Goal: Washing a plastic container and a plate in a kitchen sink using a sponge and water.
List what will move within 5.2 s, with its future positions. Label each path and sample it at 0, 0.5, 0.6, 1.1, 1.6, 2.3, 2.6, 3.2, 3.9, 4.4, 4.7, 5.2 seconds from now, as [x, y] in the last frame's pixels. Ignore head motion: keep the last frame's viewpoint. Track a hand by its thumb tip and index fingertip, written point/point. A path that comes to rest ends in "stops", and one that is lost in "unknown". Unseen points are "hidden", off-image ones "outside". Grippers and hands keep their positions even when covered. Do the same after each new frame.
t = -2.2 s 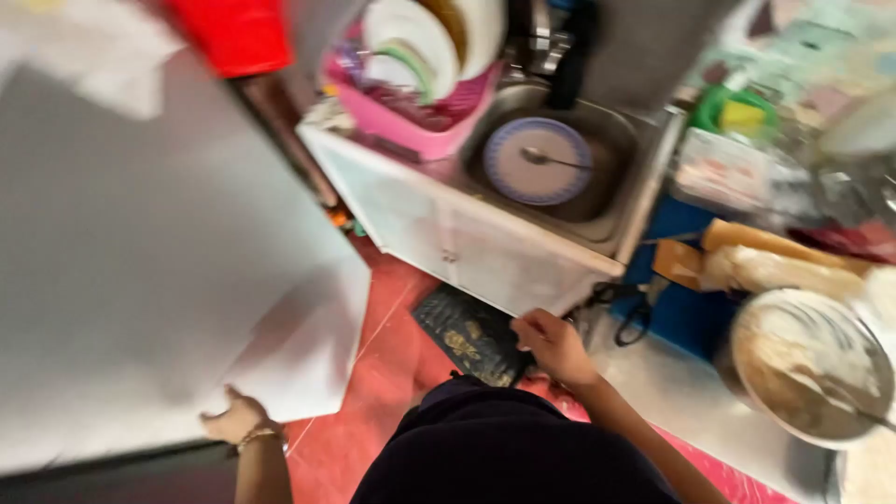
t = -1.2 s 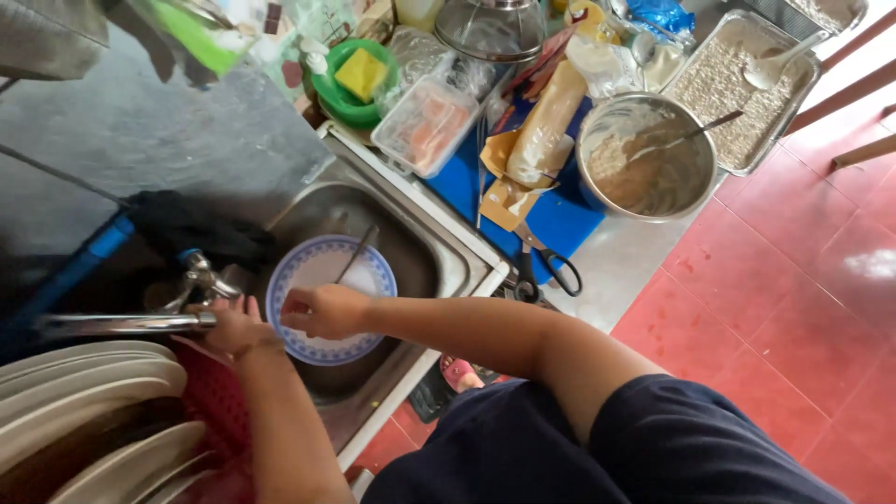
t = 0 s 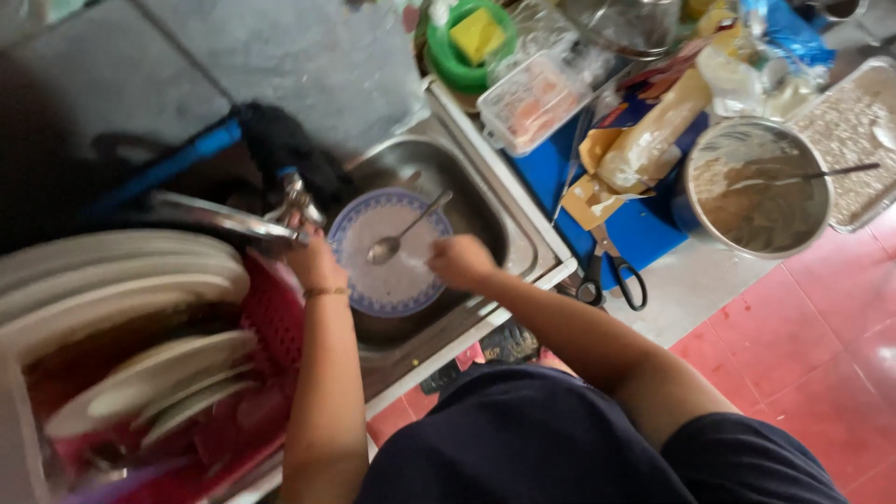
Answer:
blue-rimmed white plate: [391, 252] [395, 253] [395, 253] [405, 255] [415, 244] [464, 195] [463, 197] [441, 220] [446, 243] [394, 261] stops
metal spoon: [406, 231] [410, 233] [410, 233] [419, 234] [433, 225] [481, 195] [478, 196] [455, 214] hidden hidden hidden hidden
rectangular ribbed container: hidden hidden hidden [344, 226] [344, 226] [392, 248] [396, 243] [362, 227] [400, 253] [397, 254] [398, 246] [405, 252]
yellow and green sponge: [477, 35] [477, 35] [477, 35] [477, 35] [477, 35] [477, 35] [477, 35] [477, 35] [477, 35] [464, 31] [455, 36] [453, 28]
chrome tap handle: [287, 235] hidden hidden hidden hidden hidden hidden hidden hidden [242, 235] stops
left hand: [324, 222]/[304, 207] [366, 278]/[328, 275] [363, 279]/[340, 278] [359, 286]/[349, 282] [360, 258]/[353, 256] [376, 263]/[368, 264] [372, 260]/[371, 265] [357, 258]/[347, 256] [367, 255]/[359, 263] [361, 258]/[360, 257] [390, 251]/[347, 233] [373, 270]/[362, 238]
right hand: [429, 263]/[440, 264] [441, 248]/[450, 233] [441, 244]/[447, 233] [453, 236]/[456, 227] [439, 202]/[448, 218] [487, 187]/[502, 201] [492, 188]/[503, 206] [462, 204]/[484, 230] [437, 239]/[464, 230] [465, 44]/[466, 16] [457, 59]/[472, 18] [457, 43]/[447, 2]

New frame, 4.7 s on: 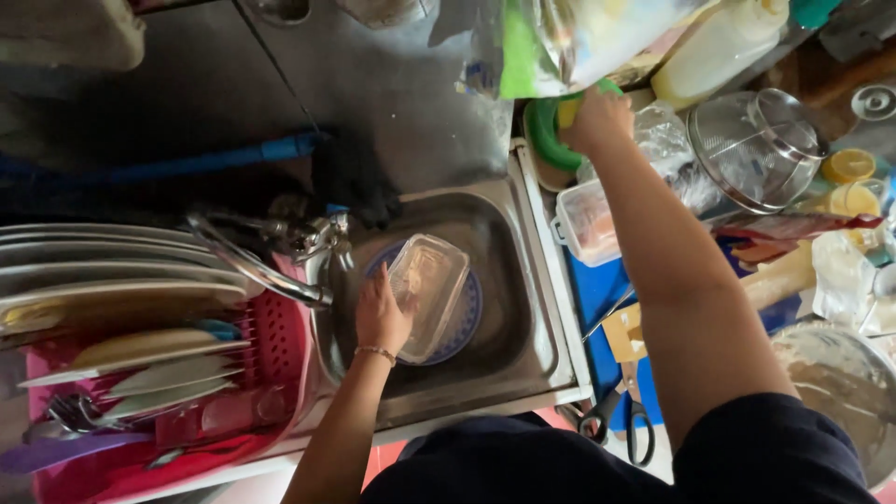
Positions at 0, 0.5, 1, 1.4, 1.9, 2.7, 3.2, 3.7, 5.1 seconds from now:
rectangular ribbed container: [426, 295] [431, 300] [431, 301] [425, 301] [413, 317] [417, 301] [422, 294] [432, 291] [434, 323]
yellow and green sponge: [568, 112] [571, 114] [565, 115] [555, 123] [426, 260] [413, 285] [412, 304] [410, 306] [415, 326]
chrome tap handle: [276, 232] [276, 232] [276, 232] [276, 232] [317, 256] [297, 243] [300, 246] [280, 271] [280, 271]
left hand: [417, 296]/[381, 263] [392, 305]/[394, 268] [394, 297]/[393, 267] [387, 281]/[360, 259] [320, 241]/[333, 245] [370, 275]/[377, 285] [336, 239]/[317, 230] [399, 317]/[383, 310] [366, 332]/[371, 323]
right hand: [561, 136]/[593, 100] [568, 132]/[575, 84] [561, 135]/[569, 108] [551, 154]/[578, 103] [424, 268]/[420, 242] [413, 301]/[408, 271] [415, 325]/[402, 303] [411, 322]/[411, 293] [412, 345]/[407, 313]

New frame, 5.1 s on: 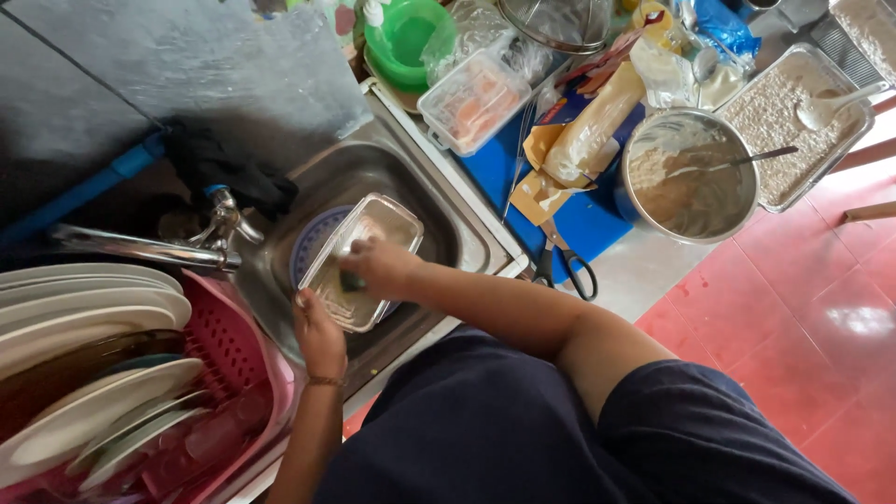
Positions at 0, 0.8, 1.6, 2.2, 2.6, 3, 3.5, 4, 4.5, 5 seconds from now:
rectangular ribbed container: [363, 260] [368, 253] [354, 252] [326, 261] [315, 251] [330, 239] [359, 243] [356, 247] [367, 241] [350, 238]
yellow and green sponge: [351, 276] [343, 295] [335, 295] [370, 258] [350, 259] [375, 290] [332, 219] [348, 253] [332, 212] [366, 287]
left hand: [303, 293]/[309, 290] [311, 276]/[316, 270] [284, 264]/[291, 255] [269, 246]/[277, 242] [306, 248]/[289, 241] [312, 248]/[320, 233] [331, 259]/[338, 245] [314, 257]/[341, 245] [325, 248]/[350, 238] [305, 245]/[335, 233]
right hand: [355, 292]/[337, 265] [337, 287]/[323, 282] [332, 290]/[323, 286] [368, 282]/[362, 256] [323, 247]/[325, 263] [378, 293]/[359, 291] [340, 234]/[325, 204] [354, 262]/[344, 235] [325, 215]/[319, 188] [362, 285]/[340, 264]

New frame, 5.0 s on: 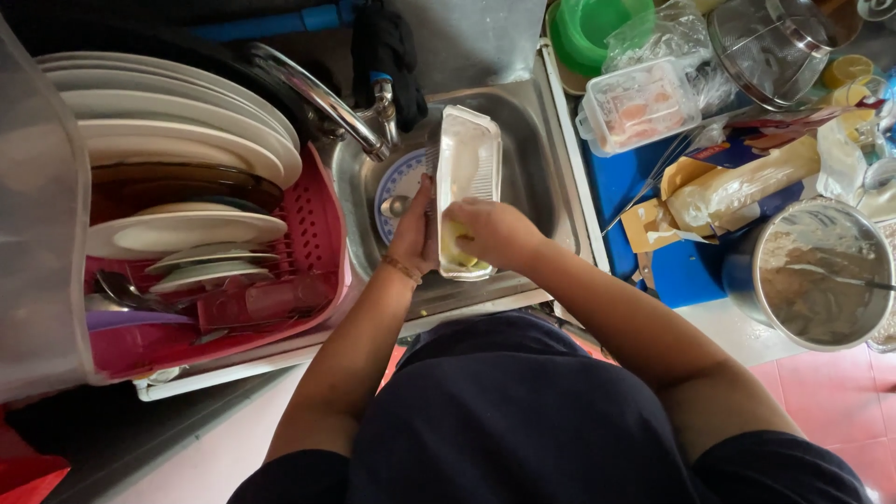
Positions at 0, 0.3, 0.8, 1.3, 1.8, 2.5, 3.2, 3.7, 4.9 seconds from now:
rectangular ribbed container: [468, 190] [475, 205] [468, 188] [479, 194] [471, 179] [477, 186] [467, 171] stops
yellow and green sponge: [458, 242] [472, 181] [466, 233] [474, 152] [453, 210] [476, 148] [449, 218] [458, 220] hidden
left hand: [426, 178]/[457, 179] [441, 181]/[466, 187] [439, 172]/[466, 180] [445, 173]/[470, 176] [439, 162]/[470, 171] [443, 169]/[470, 171] [432, 156]/[469, 163] [430, 159]/[462, 159] [440, 164]/[430, 147]
right hand: [455, 238]/[444, 210] [473, 178]/[468, 141] [481, 247]/[458, 222] [487, 176]/[479, 151] [462, 222]/[447, 193] [493, 171]/[483, 148] [454, 231]/[435, 202] [469, 233]/[463, 218] [456, 221]/[465, 221]

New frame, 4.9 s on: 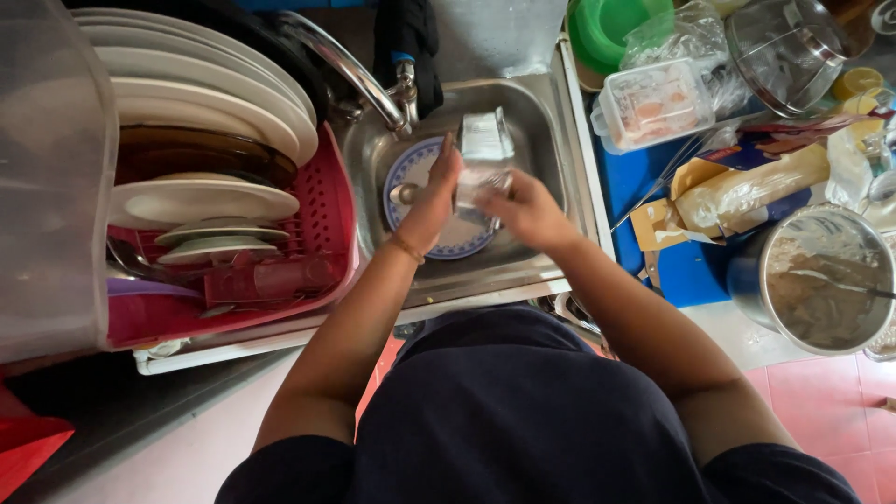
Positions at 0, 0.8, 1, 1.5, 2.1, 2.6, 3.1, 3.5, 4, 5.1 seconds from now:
rectangular ribbed container: [483, 158] [478, 186] [481, 181] [476, 176] [480, 195] [477, 180] [478, 170] [474, 173] [481, 190] [483, 182]
yellow and green sponge: hidden [507, 197] [506, 178] [480, 220] [470, 130] [462, 174] [464, 187] [470, 190] [476, 122] [501, 147]
left hand: [459, 148]/[447, 132] [497, 174]/[465, 111] [493, 150]/[461, 101] [465, 127]/[453, 92] [446, 123]/[467, 133] [446, 98]/[474, 117] [452, 95]/[467, 98] [443, 105]/[459, 107] [451, 118]/[471, 128] [495, 111]/[474, 113]
right hand: [473, 204]/[482, 204] [522, 128]/[484, 155] [510, 136]/[487, 170] [482, 243]/[472, 223] [466, 149]/[473, 123] [455, 199]/[456, 175] [454, 212]/[466, 194] [474, 208]/[476, 189] [471, 141]/[477, 113] [505, 115]/[493, 121]

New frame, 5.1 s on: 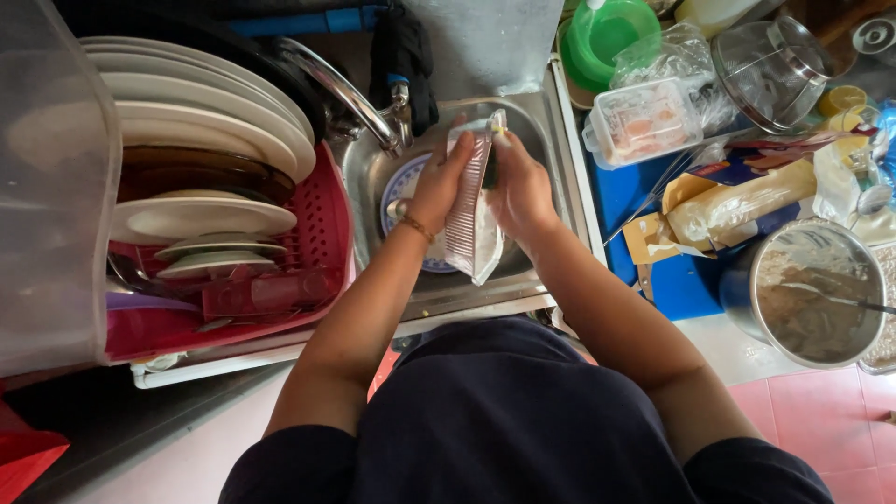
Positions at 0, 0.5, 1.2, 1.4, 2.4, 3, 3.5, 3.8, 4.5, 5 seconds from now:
rectangular ribbed container: [475, 196] [464, 182] [469, 177] [469, 179] [479, 183] [475, 165] [484, 164] [484, 195] [477, 188] [462, 208]
yellow and green sponge: [491, 162] [470, 233] [471, 231] [473, 210] [480, 181] [482, 221] hidden hidden hidden [487, 211]
left hand: [483, 128]/[466, 129] [450, 117]/[457, 114] [437, 108]/[463, 102] [459, 104]/[469, 106] [470, 108]/[476, 115] [457, 93]/[467, 82] [482, 158]/[458, 118] [502, 247]/[473, 144] [501, 212]/[473, 132] [488, 190]/[470, 127]
right hand: [494, 132]/[483, 137] [461, 216]/[454, 210] [470, 243]/[457, 220] [476, 217]/[465, 196] [473, 196]/[474, 174] [453, 266]/[466, 212] [486, 208]/[494, 174] [492, 179]/[482, 163] [511, 160]/[495, 161] [499, 174]/[475, 165]

